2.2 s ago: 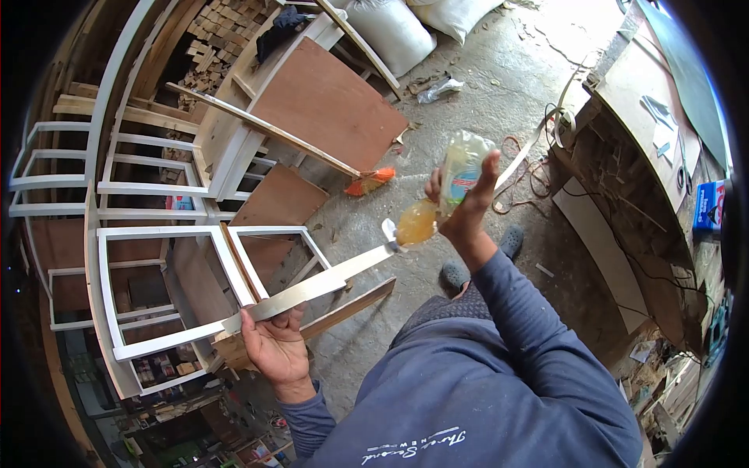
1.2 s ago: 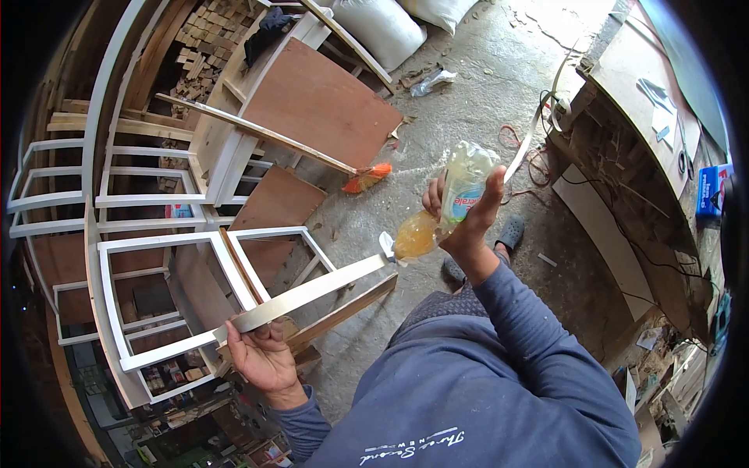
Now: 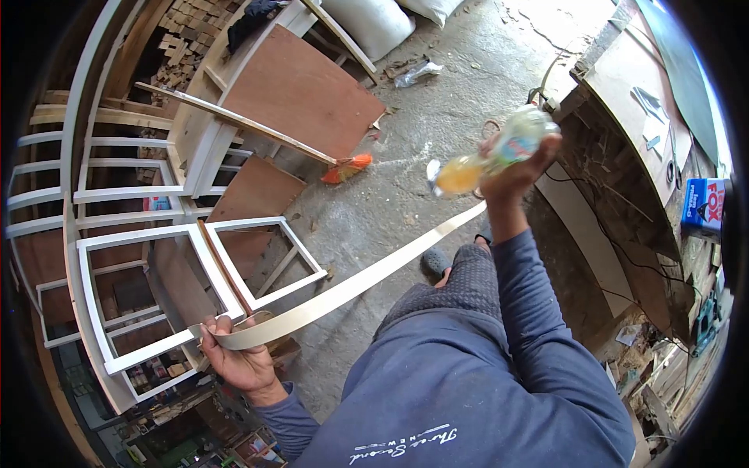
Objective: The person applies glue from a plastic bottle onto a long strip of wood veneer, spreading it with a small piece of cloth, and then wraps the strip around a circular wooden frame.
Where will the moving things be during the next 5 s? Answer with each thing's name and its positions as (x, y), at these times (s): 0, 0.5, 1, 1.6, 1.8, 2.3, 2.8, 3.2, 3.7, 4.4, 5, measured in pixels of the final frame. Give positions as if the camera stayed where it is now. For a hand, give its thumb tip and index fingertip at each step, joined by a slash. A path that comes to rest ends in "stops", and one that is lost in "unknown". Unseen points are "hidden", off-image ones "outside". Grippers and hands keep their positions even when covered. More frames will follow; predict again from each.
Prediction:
clear plastic bottle of amber glue: (494, 157) (444, 226) (442, 204) (461, 217) (467, 218) (545, 173) (469, 185) (441, 184) (455, 184) (471, 174) (478, 160)
long pale wood veneer strip: (374, 274) (373, 228) (346, 228) (398, 228) (406, 231) (416, 229) (357, 258) (357, 262) (357, 248) (355, 253) (344, 246)
left hand: (201, 332)/(212, 332) (209, 299)/(230, 271) (222, 309)/(237, 285) (369, 260)/(356, 238) (385, 256)/(378, 237) (340, 271)/(355, 236) (328, 285)/(344, 252) (342, 281)/(348, 257) (297, 284)/(312, 250) (274, 287)/(301, 251) (259, 279)/(288, 244)
right hand: (563, 141)/(520, 120) (471, 180)/(434, 197) (476, 152)/(430, 160) (488, 156)/(445, 169) (492, 160)/(447, 174) (603, 141)/(545, 130) (539, 153)/(459, 143) (496, 141)/(436, 142) (510, 157)/(451, 137) (529, 140)/(462, 130) (551, 123)/(468, 105)

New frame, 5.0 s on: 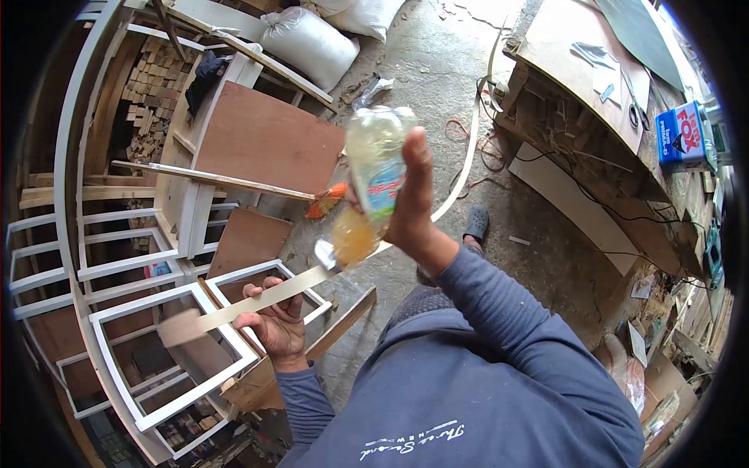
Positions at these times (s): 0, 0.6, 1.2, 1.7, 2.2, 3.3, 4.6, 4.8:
clear plastic bottle of amber glue: (373, 187) (429, 114) (437, 37) (479, 21) (501, 24) (397, 55) outside (328, 36)
long pale wood veneer strip: (302, 282) (312, 229) (323, 168) (360, 129) (383, 118) (292, 132) (378, 13) (322, 18)
left hand: (238, 321)/(256, 289) (223, 287)/(241, 251) (233, 224)/(259, 184) (293, 166)/(315, 141) (273, 163)/(305, 130) (193, 172)/(217, 143) (348, 78)/(356, 92) (298, 47)/(331, 64)
right hand: (427, 130)/(362, 137) (481, 71)/(411, 84) (490, 3)/(408, 20) outside/(447, 5) outside/(476, 5) (428, 21)/(392, 41) (343, 3)/outside (337, 63)/(307, 16)

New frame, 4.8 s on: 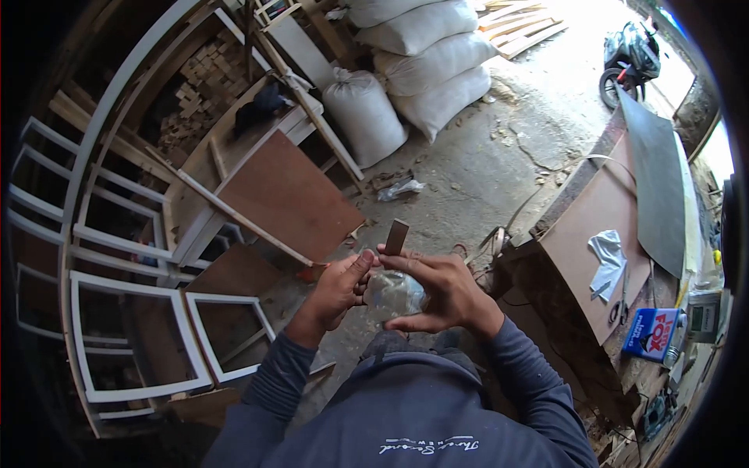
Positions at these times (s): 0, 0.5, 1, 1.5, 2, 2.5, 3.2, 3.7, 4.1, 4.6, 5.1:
clear plastic bottle of amber glue: (394, 295) (401, 326) (432, 280) (317, 344) (341, 325) (407, 294) (411, 311) (409, 307) (449, 291) (430, 303) (467, 288)
long pale wood veneer strip: (396, 239) (455, 314) (369, 355) (407, 326) (323, 359) (343, 347) (451, 314) (443, 319) (361, 345) (366, 350) (380, 349)
left hand: (365, 250)/(383, 267) (349, 309)/(328, 327) (277, 371)/(296, 367) (285, 368)/(303, 361) (300, 360)/(319, 355) (302, 359)/(322, 356) (294, 357)/(313, 350) (297, 357)/(316, 350) (296, 357)/(316, 352) (331, 357)/(348, 348) (286, 364)/(305, 361)
right hand: (391, 324)/(386, 256) (367, 372)/(350, 336) (449, 247)/(424, 241) (342, 343)/(310, 299) (362, 322)/(323, 284) (440, 265)/(402, 257) (464, 292)/(402, 267) (462, 286)/(398, 259) (496, 262)/(446, 261) (466, 288)/(425, 264) (516, 261)/(473, 256)

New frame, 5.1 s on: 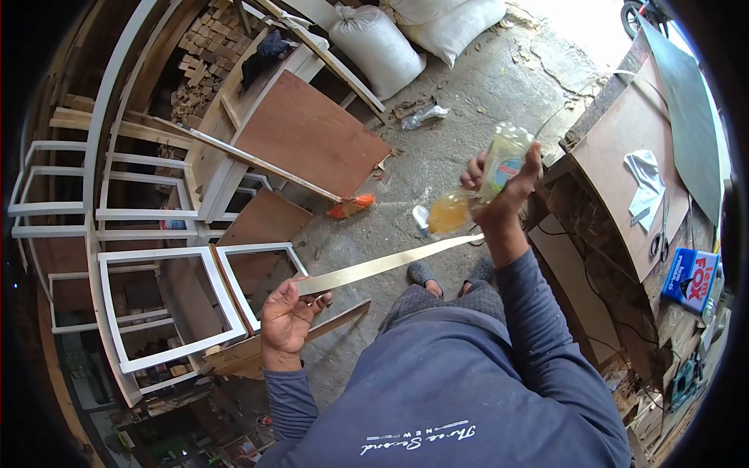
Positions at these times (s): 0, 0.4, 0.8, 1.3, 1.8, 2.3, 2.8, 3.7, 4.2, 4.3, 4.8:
clear plastic bottle of amber glue: (487, 183) (447, 199) (456, 201) (459, 203) (470, 202) (474, 205) (464, 215) (451, 223) (439, 213) (451, 211) (530, 171)
long pale wood veneer strip: (392, 261) (362, 267) (372, 255) (364, 258) (373, 255) (375, 258) (383, 280) (419, 263) (421, 250) (421, 249) (436, 239)
left hand: (287, 283)/(307, 279) (284, 287)/(301, 280) (274, 283)/(291, 275) (272, 282)/(289, 275) (268, 289)/(284, 277) (281, 287)/(301, 277) (360, 274)/(378, 261) (402, 261)/(410, 243) (409, 234)/(406, 218) (410, 232)/(407, 215) (422, 221)/(421, 214)
right hand: (541, 148)/(490, 145) (498, 163)/(440, 169) (495, 171)/(458, 173) (507, 174)/(460, 173) (513, 173)/(470, 172) (522, 177)/(476, 177) (560, 194)/(458, 165) (560, 214)/(442, 175) (561, 202)/(439, 172) (575, 190)/(448, 166) (662, 160)/(565, 116)

